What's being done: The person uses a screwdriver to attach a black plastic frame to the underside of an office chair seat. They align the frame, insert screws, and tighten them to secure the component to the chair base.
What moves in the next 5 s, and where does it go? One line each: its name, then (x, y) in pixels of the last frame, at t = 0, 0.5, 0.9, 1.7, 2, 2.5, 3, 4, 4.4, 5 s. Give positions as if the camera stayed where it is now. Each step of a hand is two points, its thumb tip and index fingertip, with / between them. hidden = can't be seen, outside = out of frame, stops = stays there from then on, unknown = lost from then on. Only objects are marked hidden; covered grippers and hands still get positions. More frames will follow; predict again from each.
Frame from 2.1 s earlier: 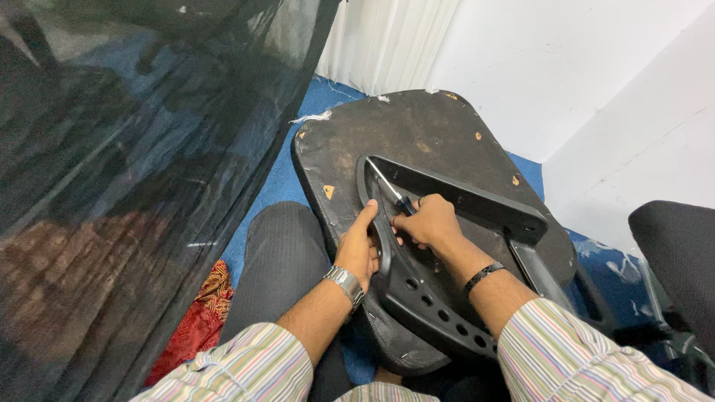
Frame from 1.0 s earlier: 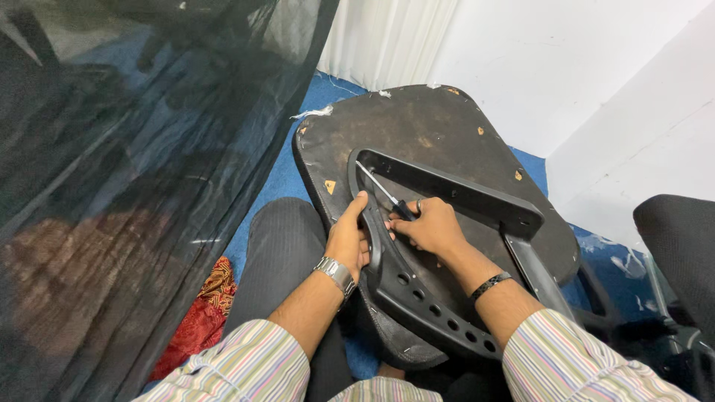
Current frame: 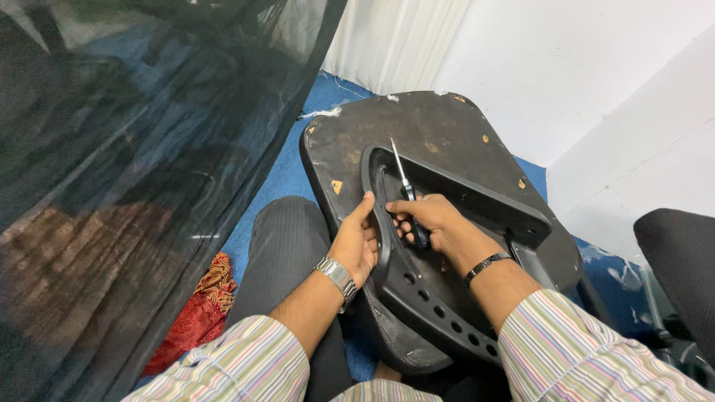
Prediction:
black-handled screwdriver: (408, 192) (411, 191) (413, 193) (445, 192) (443, 197) (440, 197) (430, 194) (460, 229) (463, 230) (482, 197)
small metal screw: hidden hidden hidden (384, 207) (385, 205) (383, 207) (383, 211) (399, 200) (402, 190) (435, 204)
left hand: (369, 193)/(395, 213) (367, 194)/(393, 217) (366, 193)/(390, 214) (364, 190)/(387, 205) (362, 191)/(386, 206) (361, 190)/(385, 205) (362, 193)/(384, 206) (377, 197)/(358, 188) (407, 195)/(399, 189) (423, 204)/(431, 206)
right hand: (389, 207)/(402, 212) (389, 207)/(389, 208) (392, 204)/(393, 211) (471, 202)/(457, 182) (469, 204)/(457, 187) (465, 205)/(450, 187) (454, 197)/(433, 181) (484, 240)/(467, 232) (489, 243)/(470, 233) (449, 211)/(442, 204)

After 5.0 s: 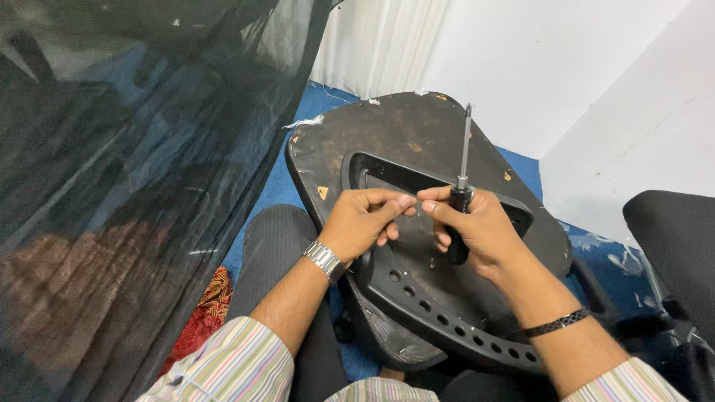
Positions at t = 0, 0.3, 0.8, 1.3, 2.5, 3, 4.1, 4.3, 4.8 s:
black-handled screwdriver: (461, 190) (442, 185) (425, 186) (426, 182) (404, 184) (403, 184) (422, 188) (416, 194) (415, 193)
small metal screw: (417, 201) (406, 204) (395, 202) (392, 199) hidden hidden (367, 207) stops
left hand: (404, 201)/(413, 203) (402, 202)/(413, 213) (392, 202)/(401, 210) (364, 189)/(364, 217) (356, 195)/(368, 202) (355, 197)/(368, 204) (342, 193)/(365, 201) stops
right hand: (430, 207)/(424, 200) (415, 206)/(410, 201) (397, 203)/(395, 203) (398, 196)/(398, 195) (377, 199)/(384, 202) (380, 202)/(382, 201) (441, 195)/(430, 177) (436, 199)/(423, 181) (431, 198)/(423, 182)

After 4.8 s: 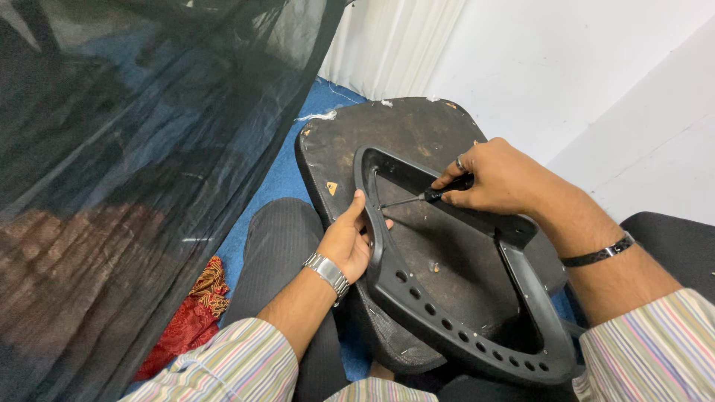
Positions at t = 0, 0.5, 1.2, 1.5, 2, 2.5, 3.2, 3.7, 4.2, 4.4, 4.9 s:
black-handled screwdriver: (431, 195) (412, 163) (393, 170) (382, 174) (392, 160) (397, 172) (405, 175) (402, 165) (391, 164) (397, 163) (398, 160)
right hand: (448, 201)/(440, 186) (432, 159)/(413, 151) (400, 162)/(401, 156) (398, 174)/(381, 160) (396, 161)/(388, 142) (394, 148)/(417, 131) (416, 172)/(411, 144) (399, 169)/(392, 128) (386, 131)/(427, 124) (399, 161)/(390, 135) (416, 150)/(409, 125)

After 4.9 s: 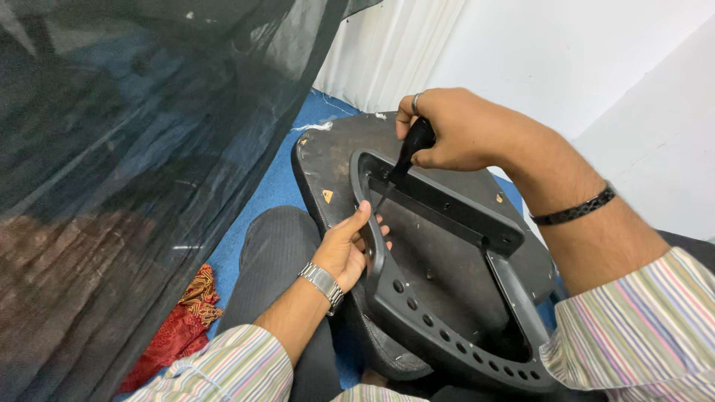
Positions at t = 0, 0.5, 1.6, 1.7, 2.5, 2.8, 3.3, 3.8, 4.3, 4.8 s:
black-handled screwdriver: (399, 171) (404, 173) (411, 177) (413, 177) (433, 177) (502, 178) (455, 220) (433, 222) (415, 242) (407, 236)
black plastic armrest frame: (383, 284) (385, 284) (387, 288) (388, 287) (397, 294) (405, 299) (429, 305) stops
left hand: (362, 204)/(374, 213) (363, 206)/(376, 217) (364, 211)/(376, 222) (364, 211)/(375, 220) (363, 202)/(381, 222) (375, 212)/(383, 225) (375, 205)/(383, 224) (355, 196)/(384, 208) stops
right hand: (417, 162)/(410, 138) (396, 157)/(411, 134) (409, 153)/(445, 150) (408, 150)/(448, 148) (438, 149)/(469, 140) (578, 110)/(555, 134) (439, 222)/(437, 217) (425, 224)/(429, 221) (382, 203)/(384, 206) (378, 196)/(387, 206)

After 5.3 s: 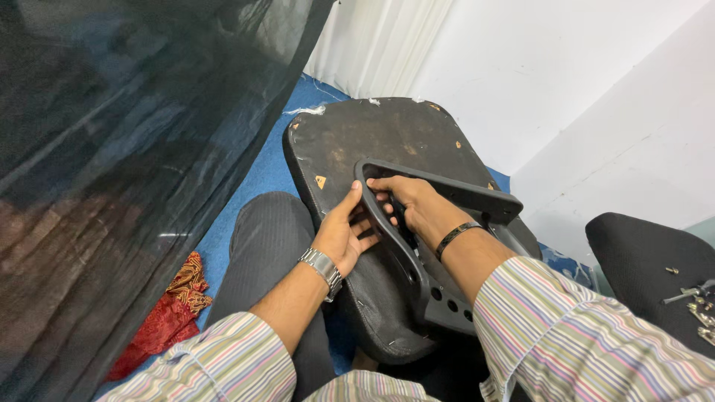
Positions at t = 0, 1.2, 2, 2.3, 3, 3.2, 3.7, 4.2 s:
black-handled screwdriver: (400, 214) (410, 160) (399, 159) (381, 141) (388, 140) (389, 141) (379, 137) (375, 135)
left hand: (357, 183)/(382, 197) (342, 187)/(360, 195) stops
right hand: (368, 181)/(381, 195) (422, 143)/(433, 137) (409, 142)/(422, 129) (395, 125)/(390, 101) (386, 113)/(402, 110) (387, 110)/(406, 111) (384, 120)/(384, 120) (382, 116)/(380, 100)

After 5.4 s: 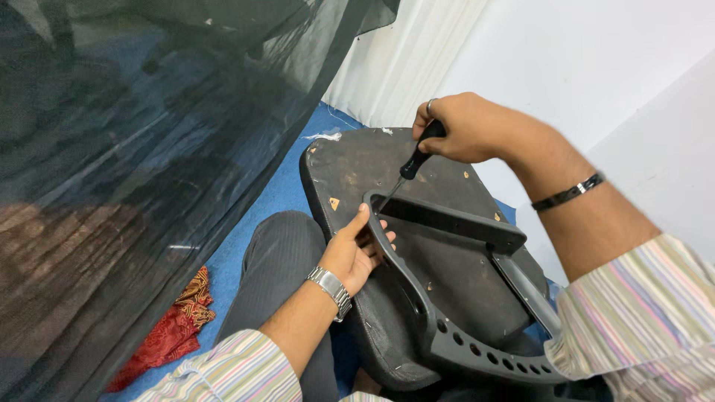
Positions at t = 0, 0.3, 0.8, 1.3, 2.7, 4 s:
right hand: (416, 150)/(423, 139) (421, 159)/(426, 151) (425, 161)/(430, 144) (408, 141)/(425, 140) (403, 150)/(427, 137) (426, 103)/(417, 119)

